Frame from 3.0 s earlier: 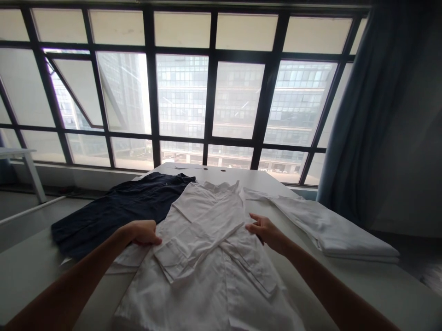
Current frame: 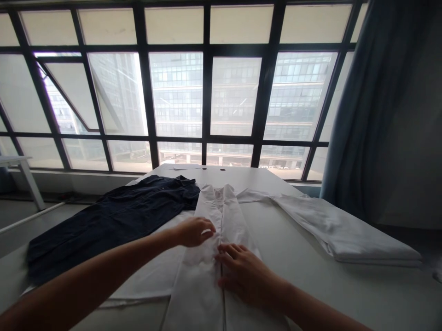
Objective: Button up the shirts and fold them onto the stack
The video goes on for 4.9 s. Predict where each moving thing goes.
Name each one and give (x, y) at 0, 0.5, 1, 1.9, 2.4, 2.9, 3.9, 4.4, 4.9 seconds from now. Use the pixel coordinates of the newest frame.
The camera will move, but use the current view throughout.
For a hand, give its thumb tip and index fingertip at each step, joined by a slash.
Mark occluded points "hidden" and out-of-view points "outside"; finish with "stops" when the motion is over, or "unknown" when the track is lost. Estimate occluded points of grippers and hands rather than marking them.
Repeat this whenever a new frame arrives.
white long-sleeved shirt: (219, 248) (220, 232) (219, 228) (219, 231) (220, 232) (220, 226) (220, 231) (219, 233) (222, 250)
left hand: (213, 236)/(216, 237) (212, 194)/(214, 193) (211, 184)/(208, 181) (231, 181)/(229, 184) (237, 204)/(237, 197) (226, 194)/(227, 191) (214, 195)/(212, 190) (213, 205)/(213, 198) (188, 251)/(204, 242)
right hand: (218, 282)/(212, 260) (216, 271)/(212, 261) (214, 273)/(212, 260) unknown

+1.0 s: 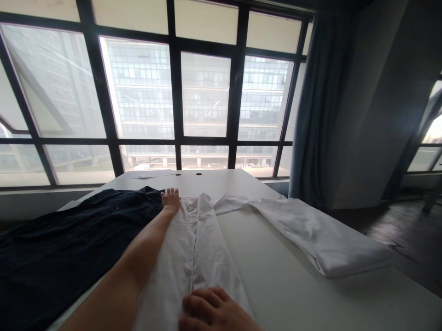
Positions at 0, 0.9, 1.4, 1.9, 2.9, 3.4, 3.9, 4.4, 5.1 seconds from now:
white long-sleeved shirt: (193, 256) (196, 252) (194, 264) (194, 253) (194, 262) (192, 268) (195, 299) (193, 305) (197, 234)
left hand: (182, 195)/(179, 191) (207, 189)/(205, 192) (215, 217)/(214, 208) (202, 205)/(203, 201) (187, 209)/(185, 202) (186, 224)/(185, 213) (139, 322)/(168, 295) outside unknown

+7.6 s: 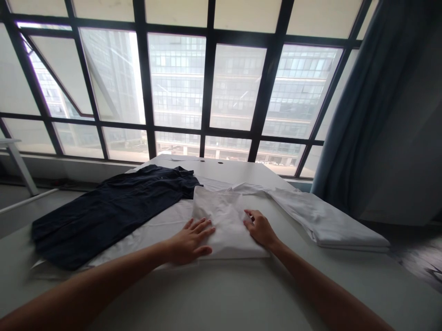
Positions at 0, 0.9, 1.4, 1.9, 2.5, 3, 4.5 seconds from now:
white long-sleeved shirt: (225, 224) (219, 222) (219, 222) (219, 223) (220, 223) (220, 224) (214, 224)
left hand: (212, 251)/(216, 229) (220, 272)/(233, 250) (209, 235)/(212, 219) (203, 196)/(196, 188) (207, 191)/(208, 186) (230, 204)/(233, 197) (199, 227)/(203, 214)
right hand: (245, 219)/(243, 210) (219, 238)/(218, 222) (218, 244)/(215, 225) (219, 243)/(215, 225) (220, 243)/(216, 224) (220, 242)/(216, 224) (229, 230)/(228, 218)

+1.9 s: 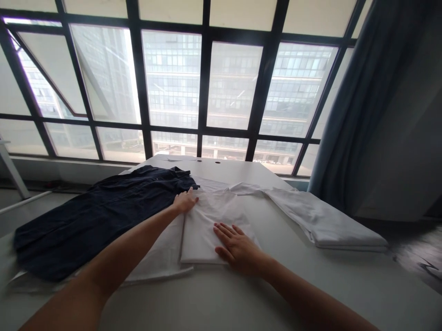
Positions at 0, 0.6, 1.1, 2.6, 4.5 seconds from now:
left hand: (199, 198)/(192, 189) (204, 193)/(204, 188) (227, 206)/(230, 198) (195, 230)/(199, 216) (194, 234)/(199, 223)
right hand: (215, 248)/(212, 228) (216, 248)/(212, 228) (216, 247)/(212, 228) (225, 234)/(224, 221) unknown

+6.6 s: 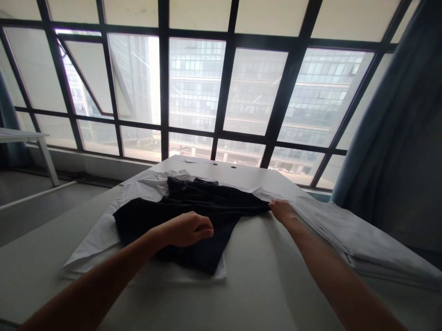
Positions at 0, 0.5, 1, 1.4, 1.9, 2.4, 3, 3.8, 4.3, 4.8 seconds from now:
navy short-sleeved shirt: (190, 211) (206, 218) (222, 224) (236, 222) (236, 213) (244, 248) (229, 266) (233, 268) (234, 266) (226, 265)
left hand: (213, 233)/(212, 236) (183, 256)/(195, 227) (179, 261)/(197, 243) (187, 238)/(198, 232) (192, 202)/(187, 207) (166, 205)/(176, 219) (190, 236)/(194, 219) (192, 222)/(190, 212) (178, 199)/(171, 190) (169, 201)/(163, 196)
right hand: (270, 208)/(267, 212) (231, 237)/(221, 236) (277, 219)/(274, 220) (285, 223)/(281, 221) (281, 213)/(286, 227) (351, 210)/(314, 225) (270, 244)/(264, 233) outside (262, 251)/(256, 232) (275, 226)/(271, 219)

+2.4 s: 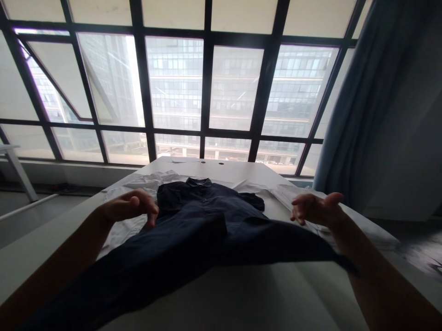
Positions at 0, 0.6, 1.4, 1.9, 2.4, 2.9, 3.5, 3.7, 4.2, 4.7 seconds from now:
navy short-sleeved shirt: (207, 232) (210, 254) (206, 253) (206, 251) (202, 252) (208, 253) (208, 254) (207, 258) (204, 235) (206, 227)
left hand: (137, 203)/(153, 217) (174, 233)/(178, 216) (176, 220)/(175, 211) (161, 199)/(154, 191) (152, 202)/(146, 198) (172, 227)/(169, 214) (167, 237)/(165, 218) (164, 246)/(157, 228) (207, 203)/(204, 201) unknown
right hand: (309, 190)/(284, 207) (250, 231)/(246, 222) (296, 319)/(276, 321) (242, 238)/(238, 221) (256, 214)/(253, 208) (260, 212)/(266, 219) (256, 228)/(259, 216) (256, 232)/(260, 219) (210, 200)/(214, 203) (208, 201)/(211, 201)

